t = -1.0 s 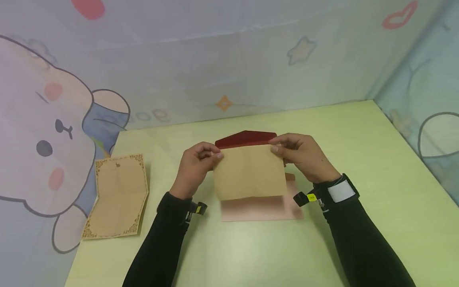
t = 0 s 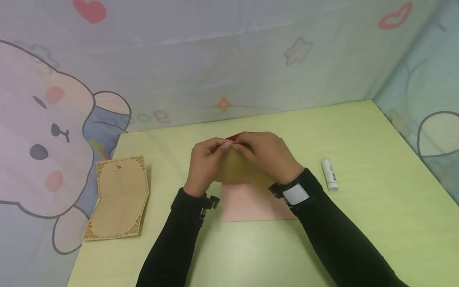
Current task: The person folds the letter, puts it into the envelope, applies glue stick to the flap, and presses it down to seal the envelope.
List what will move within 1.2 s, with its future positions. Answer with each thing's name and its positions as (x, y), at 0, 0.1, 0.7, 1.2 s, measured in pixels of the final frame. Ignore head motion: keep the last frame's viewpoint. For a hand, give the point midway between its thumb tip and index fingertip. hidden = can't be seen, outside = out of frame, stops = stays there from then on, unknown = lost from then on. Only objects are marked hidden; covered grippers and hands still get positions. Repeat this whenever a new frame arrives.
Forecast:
left hand: (238, 143) (238, 144) (222, 138) (217, 141)
right hand: (240, 146) (239, 147) (256, 148) (270, 146)

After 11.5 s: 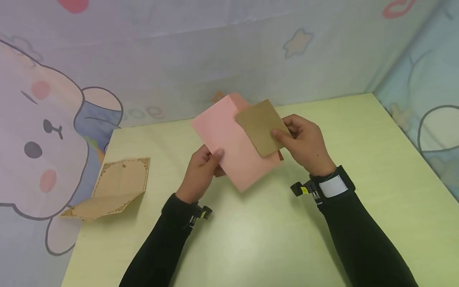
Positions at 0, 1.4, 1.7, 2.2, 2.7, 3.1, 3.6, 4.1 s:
tan letter paper with ornate border: (263, 128) (257, 125) (254, 129) (251, 134) (250, 133) (246, 131) (242, 125) hidden
left hand: (232, 148) (226, 145) (226, 145) (230, 149) (235, 158) stops
right hand: (276, 132) (272, 132) (268, 133) (265, 134) (263, 135) (260, 137) (257, 139) (255, 142)

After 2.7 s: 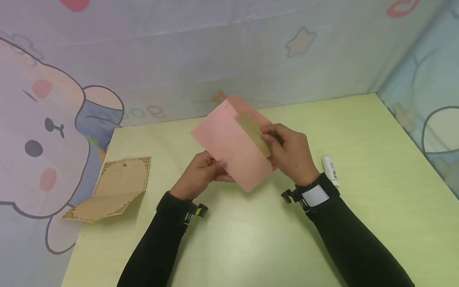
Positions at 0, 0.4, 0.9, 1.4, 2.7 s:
tan letter paper with ornate border: (252, 133) (248, 131) (244, 125) hidden hidden
left hand: (237, 158) (237, 157) (238, 157) (239, 157) (217, 147)
right hand: (265, 135) (262, 138) (259, 139) (257, 142) (271, 144)

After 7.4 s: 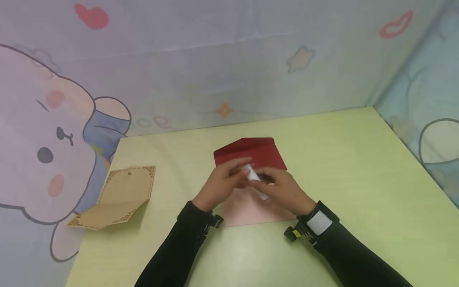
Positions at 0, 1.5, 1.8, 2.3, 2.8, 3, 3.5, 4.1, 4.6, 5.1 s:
white glue stick: (257, 182) (248, 203) (251, 192) (253, 185) (250, 187) (250, 185) (250, 188) (247, 187) (242, 184) (242, 184)
translucent glue stick cap: (247, 168) (220, 154) (229, 160) (242, 179) (251, 180) (254, 181) (263, 182) (288, 165) (328, 173) (332, 174)
left hand: (255, 165) (236, 154) (241, 158) (253, 174) (255, 178) (254, 177) (255, 179) (253, 179) (251, 177) (250, 176)
right hand: (255, 177) (248, 196) (251, 189) (255, 181) (257, 180) (258, 179) (261, 182) (287, 163) (324, 172) (326, 173)

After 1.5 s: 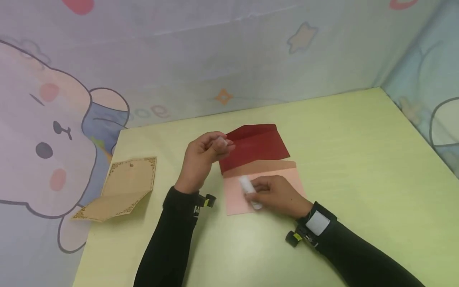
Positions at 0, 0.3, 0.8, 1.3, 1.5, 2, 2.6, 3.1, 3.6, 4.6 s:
white glue stick: (251, 193) (254, 182) (256, 174) (253, 177) (252, 175) (253, 179) (249, 177) (245, 174) (245, 174) (246, 164)
translucent glue stick cap: (221, 145) (231, 151) (244, 170) (253, 171) (257, 171) (266, 172) (291, 153) (333, 160) (337, 162) (337, 163)
left hand: (238, 144) (243, 148) (256, 164) (258, 168) (256, 167) (257, 169) (256, 169) (253, 167) (253, 166) (250, 158)
right hand: (251, 185) (254, 179) (257, 171) (260, 169) (260, 168) (264, 172) (290, 152) (328, 159) (331, 160) (258, 171)

